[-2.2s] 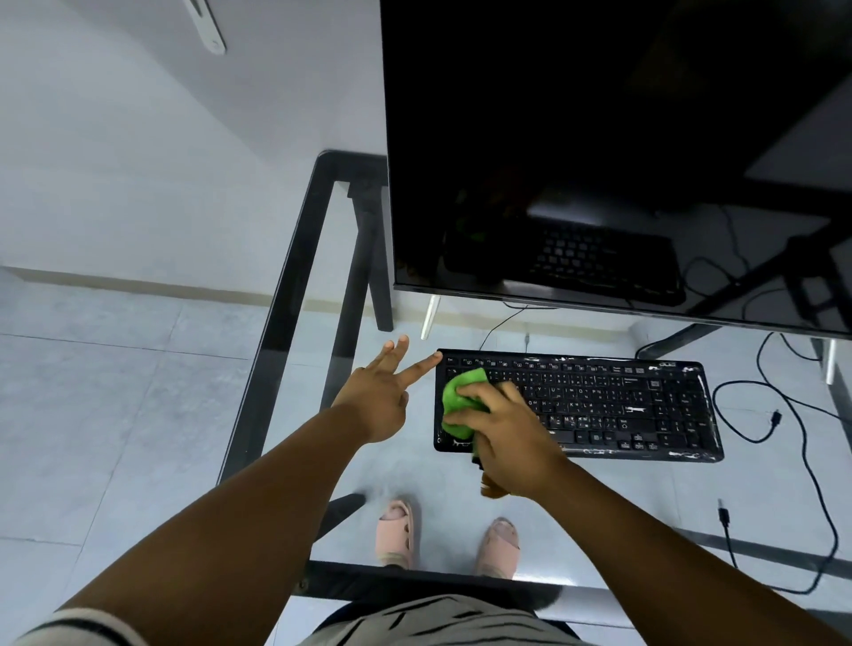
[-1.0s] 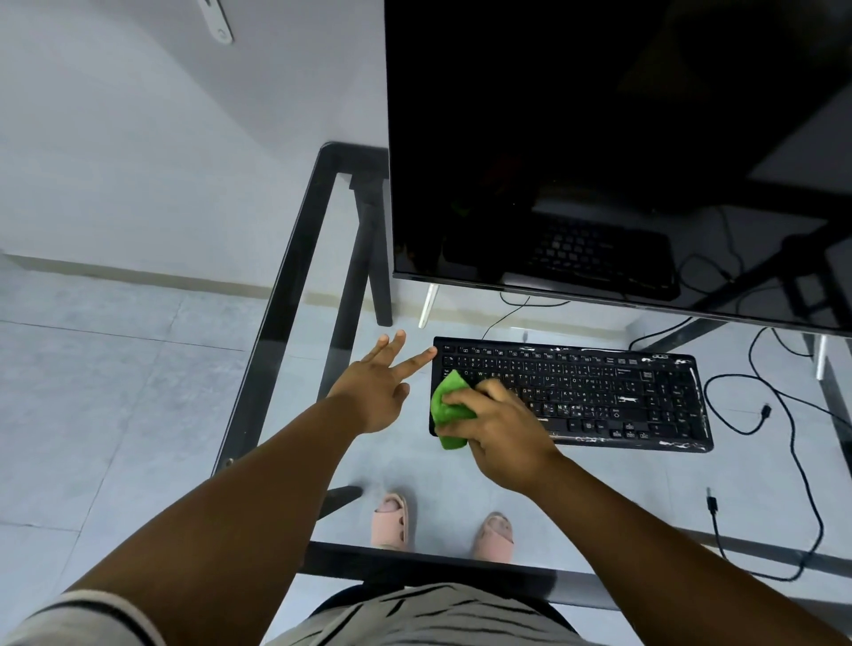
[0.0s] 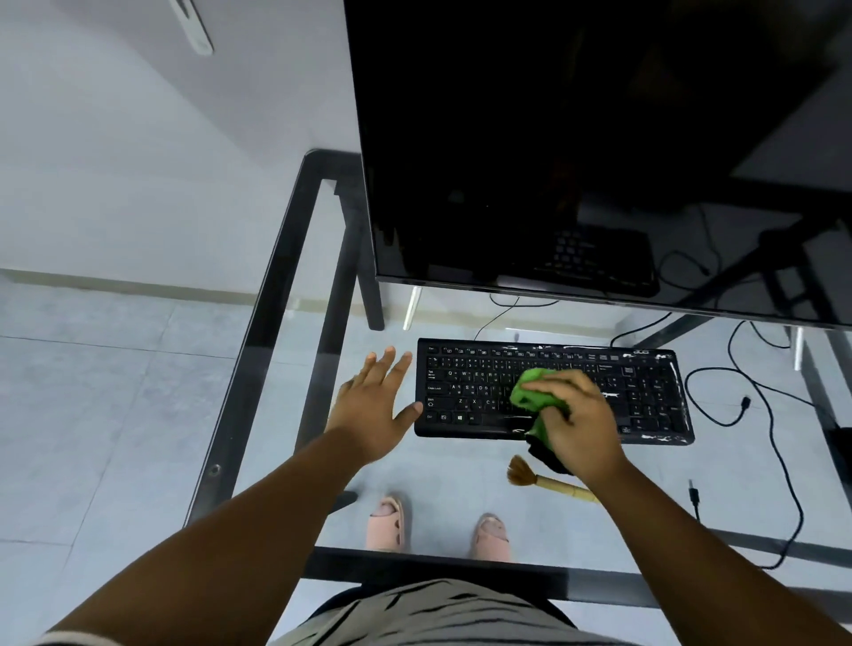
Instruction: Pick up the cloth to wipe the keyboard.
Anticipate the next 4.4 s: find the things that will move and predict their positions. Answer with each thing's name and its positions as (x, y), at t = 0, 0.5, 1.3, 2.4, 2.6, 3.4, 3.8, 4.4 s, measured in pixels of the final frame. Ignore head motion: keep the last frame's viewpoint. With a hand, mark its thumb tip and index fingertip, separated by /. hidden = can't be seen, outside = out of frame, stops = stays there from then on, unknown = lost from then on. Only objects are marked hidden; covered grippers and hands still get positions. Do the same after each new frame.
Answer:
green and black cloth: (537, 404) (537, 447) (587, 436) (628, 439) (602, 439) (544, 433) (548, 436) (616, 442)
wooden-handled brush: (555, 485) (555, 485) (555, 485) (538, 486) (512, 485) stops
left hand: (419, 401)/(407, 348) (448, 434)/(423, 364) (452, 430)/(424, 370) (516, 495)/(523, 490) (497, 495)/(499, 486) (487, 441)/(469, 337) (477, 442)/(458, 338) (478, 442)/(460, 337)
right hand: (554, 409)/(523, 389) (542, 463)/(525, 441) (601, 431)/(593, 401) (639, 445)/(621, 416) (614, 451)/(595, 421) (554, 458)/(530, 434) (558, 461)/(532, 447) (625, 458)/(603, 442)

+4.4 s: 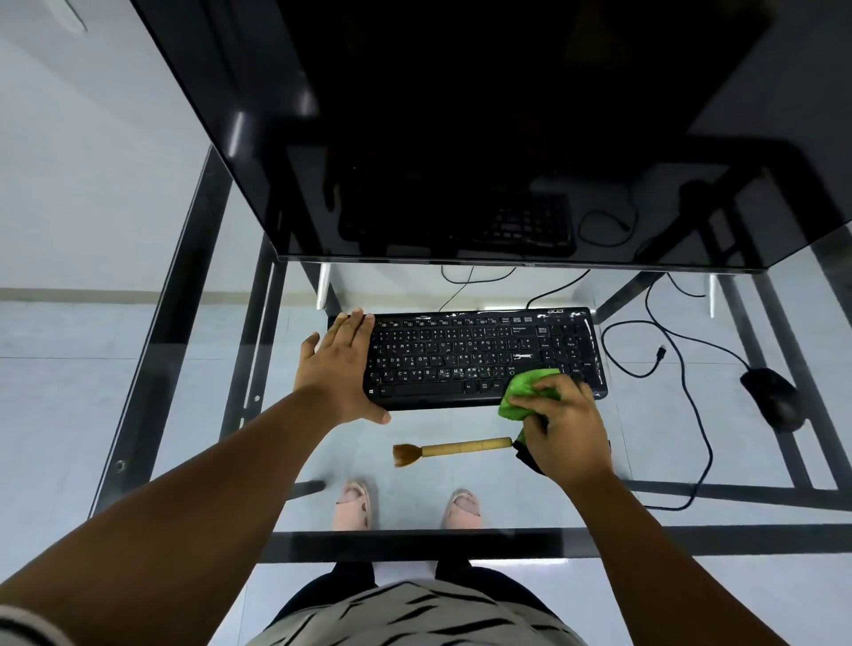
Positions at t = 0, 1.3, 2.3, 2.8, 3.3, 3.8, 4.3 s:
green and black cloth: (527, 401) (593, 415) (600, 371) (589, 338) (568, 317) (545, 317) (548, 319)
left hand: (390, 413)/(367, 310) (504, 398)/(501, 333) (505, 397)/(502, 332) (504, 398)/(494, 324) stops
right hand: (536, 416)/(515, 402) (602, 427)/(585, 402) (616, 381)/(592, 360) (606, 341)/(585, 322) (584, 326)/(565, 306) (562, 326)/(538, 311) (566, 328)/(540, 318)

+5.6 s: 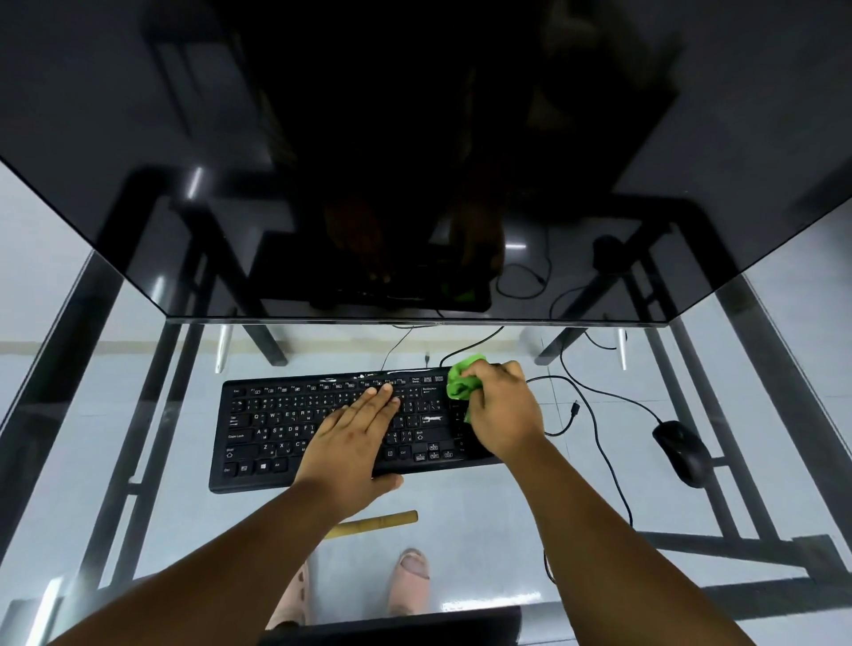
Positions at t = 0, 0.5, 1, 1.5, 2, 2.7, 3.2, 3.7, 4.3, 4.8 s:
green and black cloth: (463, 381) (494, 378) (490, 371) (434, 419) (448, 421) (381, 375) (347, 373) (328, 373) (334, 375) (379, 370)
left hand: (409, 464)/(396, 385) (407, 464)/(395, 387) (407, 466)/(386, 387) (399, 468)/(379, 389) (378, 468)/(364, 394) (319, 480)/(278, 381) (299, 480)/(259, 376) (284, 482)/(246, 374) (275, 481)/(240, 374) (271, 480)/(234, 376)
right hand: (484, 387)/(460, 374) (507, 394)/(493, 370) (504, 402)/(484, 365) (451, 452)/(422, 423) (466, 451)/(440, 422) (393, 394)/(373, 367) (360, 391)/(340, 363) (336, 396)/(319, 364) (350, 395)/(329, 366) (397, 384)/(373, 370)

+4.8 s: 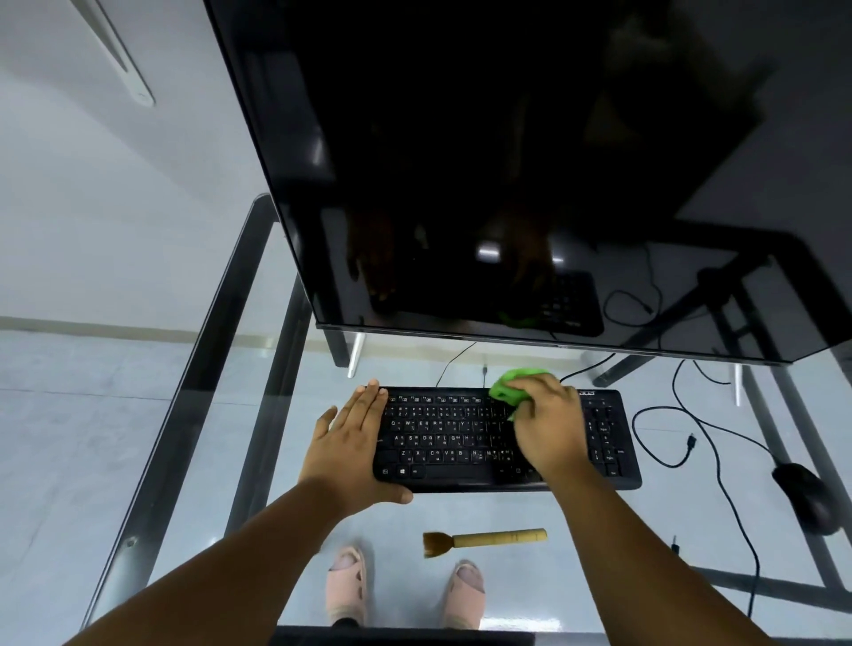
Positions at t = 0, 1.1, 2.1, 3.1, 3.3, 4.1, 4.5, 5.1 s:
green and black cloth: (511, 388) (459, 389) (441, 374) (471, 375) (453, 378) (541, 423) (579, 445) (537, 418)
left hand: (417, 485)/(379, 382) (404, 476)/(360, 378) (394, 478)/(351, 384) (393, 479)/(353, 385) (394, 479)/(353, 384) (451, 484)/(414, 395) (446, 448)/(427, 406) (523, 413)/(512, 410)
right hand: (529, 402)/(504, 386) (477, 404)/(456, 380) (451, 409)/(427, 368) (481, 410)/(455, 367) (463, 416)/(436, 370) (562, 460)/(529, 426) (584, 449)/(582, 416) (534, 441)/(562, 412)

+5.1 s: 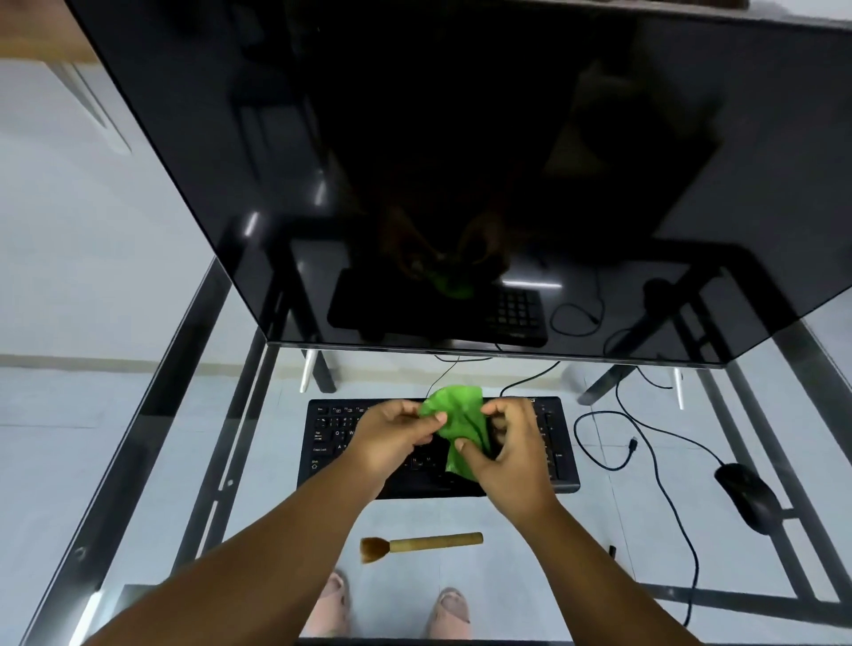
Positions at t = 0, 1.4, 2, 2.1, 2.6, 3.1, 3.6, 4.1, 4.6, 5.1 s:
green and black cloth: (459, 421) (426, 451) (401, 446) (402, 447) (332, 400) (384, 395) (393, 397) (354, 399) (462, 398) (517, 455)
left hand: (444, 416)/(438, 415) (404, 451)/(395, 431) (334, 434)/(330, 392) (330, 438)/(324, 395) (300, 446)/(306, 405) (298, 446)/(303, 401) (301, 445)/(303, 403) (298, 447)/(302, 403) (303, 443)/(304, 401) (363, 452)/(347, 410)
right hand: (458, 444)/(482, 414) (445, 444)/(454, 442) (399, 482)/(383, 426) (403, 474)/(385, 426) (325, 421)/(326, 384) (387, 400)/(396, 382) (396, 404)/(397, 383) (358, 404)/(355, 381) (460, 419)/(461, 388) (518, 485)/(510, 453)

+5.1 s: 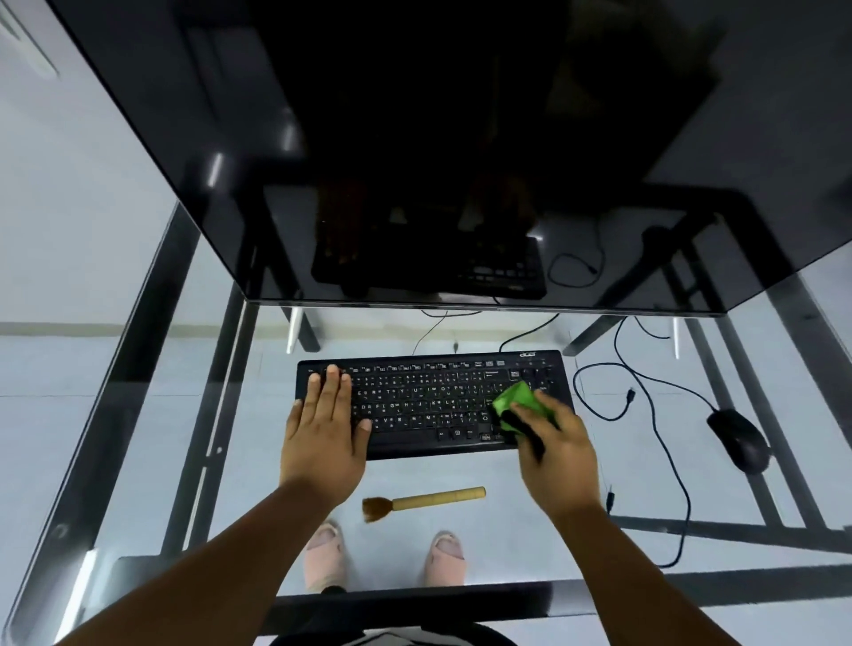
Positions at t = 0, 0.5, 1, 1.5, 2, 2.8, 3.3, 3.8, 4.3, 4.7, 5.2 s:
green and black cloth: (519, 410) (504, 445) (517, 440) (550, 374) (540, 362) (520, 376) (480, 397) (438, 365) (313, 361) (399, 354) (320, 378)
left hand: (362, 414)/(341, 372) (391, 424)/(371, 379) (391, 425)/(370, 378) (452, 457)/(419, 350) (442, 458)/(421, 348) (445, 452)/(411, 348) (410, 450)/(357, 353) (363, 453)/(305, 360) (329, 458)/(281, 366) (325, 455)/(278, 371) (308, 463)/(277, 375)
right hand: (521, 440)/(513, 409) (530, 468)/(502, 448) (540, 464)/(515, 439) (556, 390)/(553, 361) (550, 375)/(542, 351) (542, 396)/(516, 370) (501, 417)/(476, 391) (454, 380)/(442, 352) (328, 368)/(313, 345) (415, 363)/(401, 340) (348, 392)/(316, 370)

